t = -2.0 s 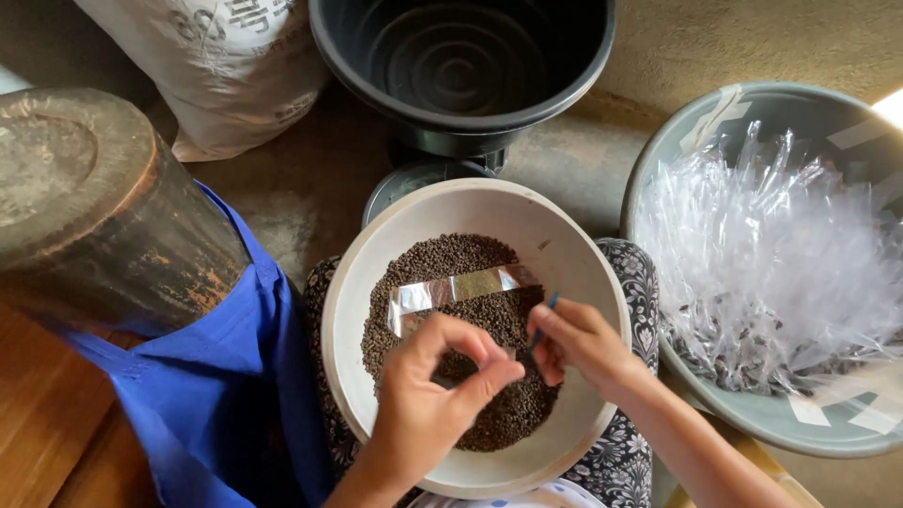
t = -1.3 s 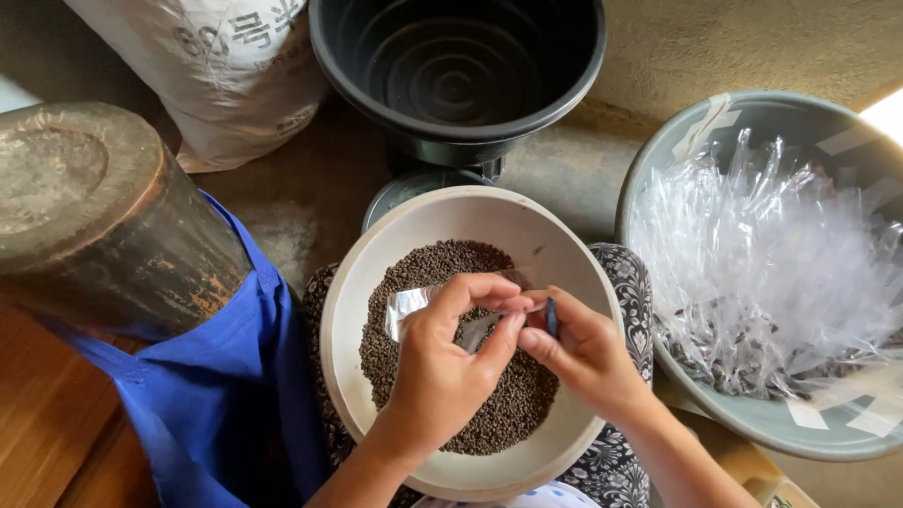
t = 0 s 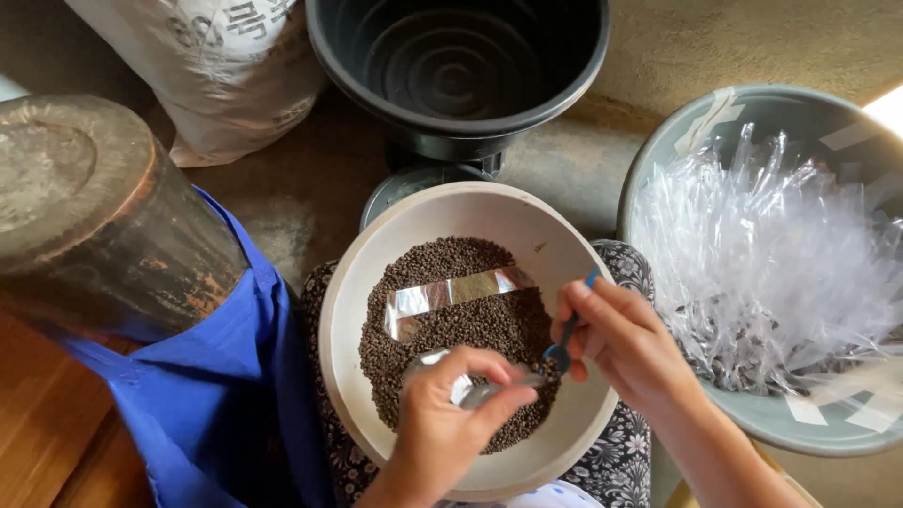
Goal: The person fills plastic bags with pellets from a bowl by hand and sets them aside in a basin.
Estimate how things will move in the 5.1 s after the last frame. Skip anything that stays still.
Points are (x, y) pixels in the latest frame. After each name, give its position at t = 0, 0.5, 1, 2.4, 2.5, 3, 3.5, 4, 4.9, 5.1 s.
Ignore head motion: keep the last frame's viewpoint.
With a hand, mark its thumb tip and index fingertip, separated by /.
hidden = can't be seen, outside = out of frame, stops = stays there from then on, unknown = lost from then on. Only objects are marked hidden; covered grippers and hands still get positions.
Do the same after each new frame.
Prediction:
small blue plastic spoon: (567, 332) (599, 326) (635, 320) (550, 380) (565, 386) (537, 354) (515, 327) (560, 344) (548, 418) (553, 389)
narrow clear plastic bag: (473, 384) (487, 302) (537, 311) (469, 305) (475, 293) hidden hidden hidden hidden hidden
narrow clear plastic bag: (456, 291) (456, 291) (456, 291) (456, 291) (456, 291) (429, 311) (518, 366) (488, 381) (488, 348) (520, 322)
left hand: (531, 396)/(512, 389) (512, 327)/(470, 292) (497, 296)/(493, 306) (419, 239)/(427, 262) (415, 204)/(428, 223) (526, 282)/(538, 277) (519, 410)/(476, 380) (551, 401)/(533, 365) (470, 299)/(477, 291) (489, 349)/(510, 330)
right hand: (581, 289)/(563, 310) (484, 382)/(472, 363) (595, 328)/(595, 324) (522, 366)/(521, 388) (531, 377)/(531, 390) (757, 320)/(728, 319) (503, 341)/(506, 348) (557, 328)/(557, 350) (516, 410)/(513, 399) (535, 344)/(529, 337)

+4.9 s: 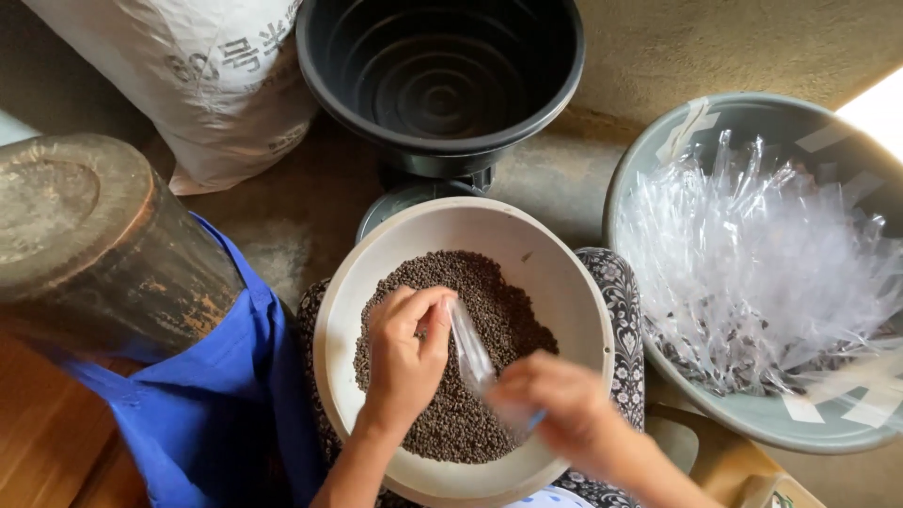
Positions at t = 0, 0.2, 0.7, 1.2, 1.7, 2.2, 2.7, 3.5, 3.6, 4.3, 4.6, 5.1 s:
small blue plastic spoon: (536, 419) (547, 382) (564, 325) (531, 371) (503, 366) (477, 361) (451, 356) stops
narrow clear plastic bag: (471, 353) (504, 326) (509, 341) (460, 330) hidden hidden hidden hidden hidden hidden hidden hidden
stack of empty plastic bags: hidden hidden hidden hidden hidden hidden hidden (622, 309) (622, 303) (565, 275) (501, 328) (502, 348)
clear wrapper with orange lettering: hidden hidden hidden hidden hidden hidden hidden (617, 298) (617, 295) (571, 268) (508, 326) (508, 353)
left hand: (451, 306)/(458, 297) (473, 354)/(493, 334) (503, 378)/(494, 362) (414, 291)/(423, 289) (315, 340)/(307, 321) (361, 319)/(359, 307) (525, 361)/(525, 352) (302, 463)/(294, 437) (297, 462)/(289, 438) (441, 360)/(421, 311) (501, 370)/(503, 355) (499, 324)/(530, 299)
right hand: (502, 412)/(498, 402) (517, 346)/(511, 340) (518, 333)/(511, 327) (491, 376)/(492, 389) (683, 321)/(696, 301) (852, 408)/(864, 373) (682, 416)/(682, 372) (593, 336)/(621, 321) (590, 338)/(618, 321) (574, 302)/(562, 262) (517, 310)/(517, 253) (524, 291)/(521, 274)

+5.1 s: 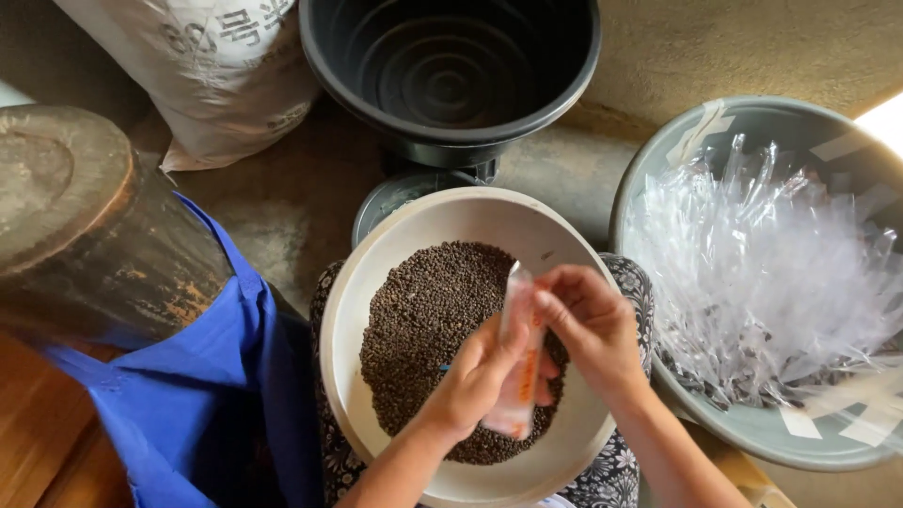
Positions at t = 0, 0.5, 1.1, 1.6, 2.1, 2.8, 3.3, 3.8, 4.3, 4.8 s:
stack of empty plastic bags: (519, 356) (499, 388) (522, 302) (522, 316) (504, 302) (459, 289) (448, 297) stops
clear wrapper with orange lettering: (525, 361) (509, 380) (542, 288) (549, 297) (571, 265) (588, 270) (563, 294) (541, 298) (536, 345) (495, 342)
left hand: (519, 332)/(549, 306) (525, 282)/(548, 307) (500, 328)/(512, 327) (490, 343)/(507, 337) (470, 330)/(487, 336) (442, 328)/(428, 263) (520, 310)/(524, 337) (508, 347)/(520, 331) (530, 373)/(534, 329) (490, 312)/(497, 315)
right hand: (543, 298)/(541, 279) (523, 322)/(519, 319) (624, 233)/(630, 230) (621, 266)/(621, 242) (691, 203)/(701, 196) (678, 256)/(684, 247) (599, 284)/(610, 282) (505, 361)/(504, 345) (556, 325)/(556, 318) (491, 371)/(495, 366)

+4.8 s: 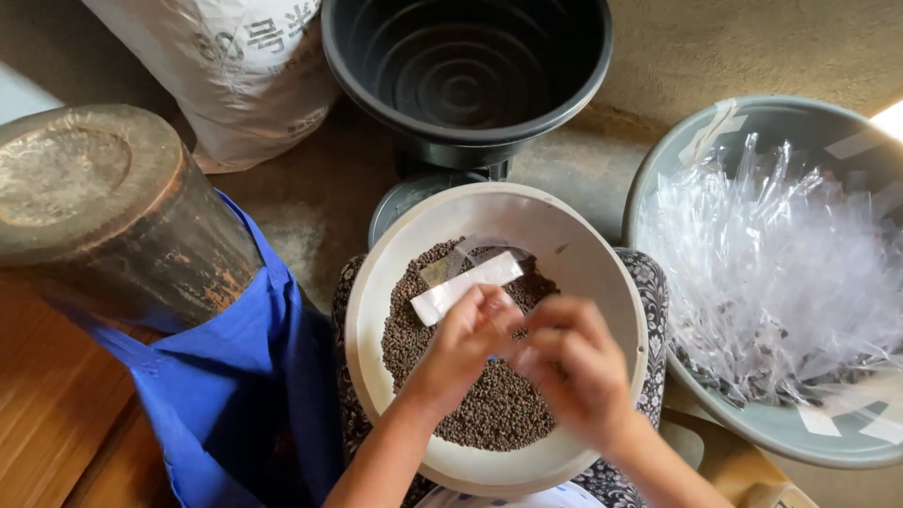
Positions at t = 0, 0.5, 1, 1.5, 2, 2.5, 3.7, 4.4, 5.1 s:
small blue plastic spoon: (492, 358) (492, 358) (492, 358) (492, 358) (492, 358) (492, 358) (492, 358) (515, 340) (530, 334)
clear wrapper with orange lettering: (515, 333) (528, 331) (531, 353) (535, 344) (522, 340) (415, 375) hidden hidden hidden
left hand: (509, 305)/(516, 309) (525, 354)/(527, 340) (511, 367)/(515, 351) (508, 350)/(502, 348) (488, 351)/(482, 340) (410, 385)/(406, 387) (366, 325)/(374, 303) (475, 275)/(457, 263) (507, 314)/(515, 303)
right hand: (511, 361)/(515, 356) (538, 328)/(535, 324) (525, 366)/(522, 354) (545, 354)/(541, 350) (537, 351)/(522, 345) (434, 393)/(424, 370) (524, 311)/(512, 282) (524, 367)/(509, 349) (528, 344)/(521, 335)

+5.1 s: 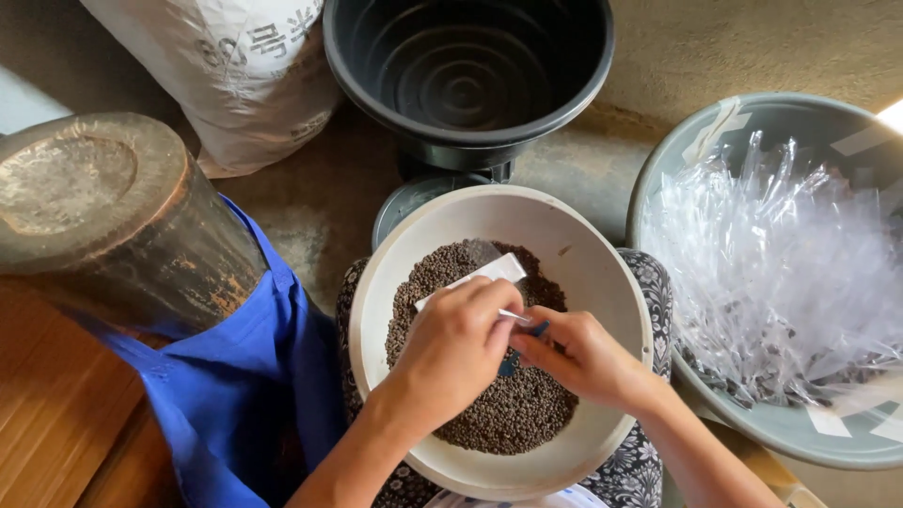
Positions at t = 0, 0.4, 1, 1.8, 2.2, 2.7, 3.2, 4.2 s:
small blue plastic spoon: (522, 343) (534, 342) (549, 334) (574, 322) (595, 335) (621, 350) (591, 349) (552, 348)
narrow clear plastic bag: (512, 316) (529, 303) (492, 342) (544, 382) (505, 315) (516, 310) (505, 326) (515, 357)
left hand: (503, 318)/(510, 307) (536, 316)/(541, 303) (546, 333)/(556, 319) (559, 401)/(535, 370) (531, 318)/(495, 286) (491, 291)/(492, 289) (519, 329)/(512, 307) (515, 333)/(514, 339)
right hand: (525, 348)/(518, 339) (524, 350)/(514, 341) (526, 349)/(512, 334) (580, 299)/(571, 326) (493, 384)/(483, 363) (575, 353)/(561, 345) (526, 381)/(518, 360) (525, 351)/(517, 343)

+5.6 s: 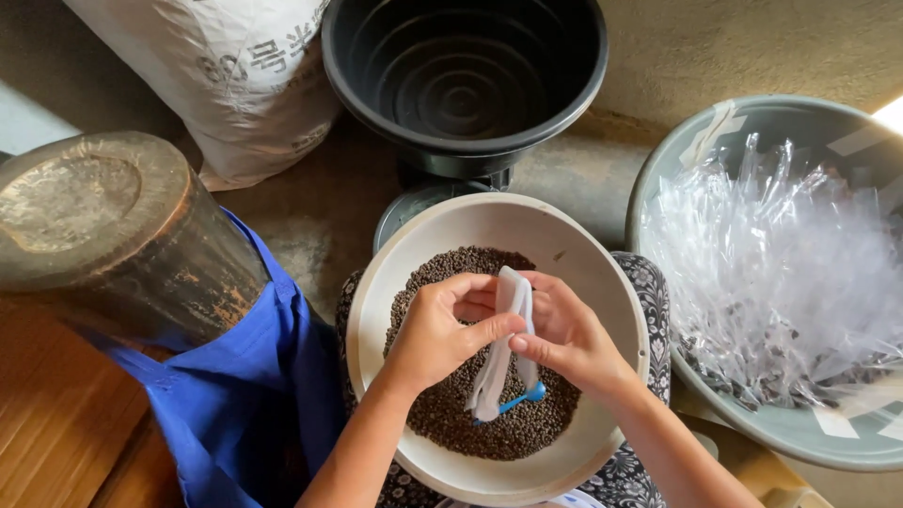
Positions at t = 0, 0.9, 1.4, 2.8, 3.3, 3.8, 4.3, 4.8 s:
stack of empty plastic bags: (508, 322) (501, 312) (493, 308) (496, 308) (504, 308) (498, 330) (511, 305) (516, 308)
left hand: (528, 325)/(515, 290) (520, 326)/(510, 289) (526, 338)/(512, 292) (525, 344)/(510, 305) (508, 331)/(511, 310) (506, 328)/(508, 298) (473, 307)/(482, 281) (470, 313)/(478, 283)
right hand: (508, 344)/(514, 271) (513, 338)/(516, 281) (508, 340)/(511, 282) (520, 331)/(526, 295) (528, 329)/(528, 295) (542, 369)/(524, 322) (575, 306)/(577, 248) (582, 295)/(566, 250)

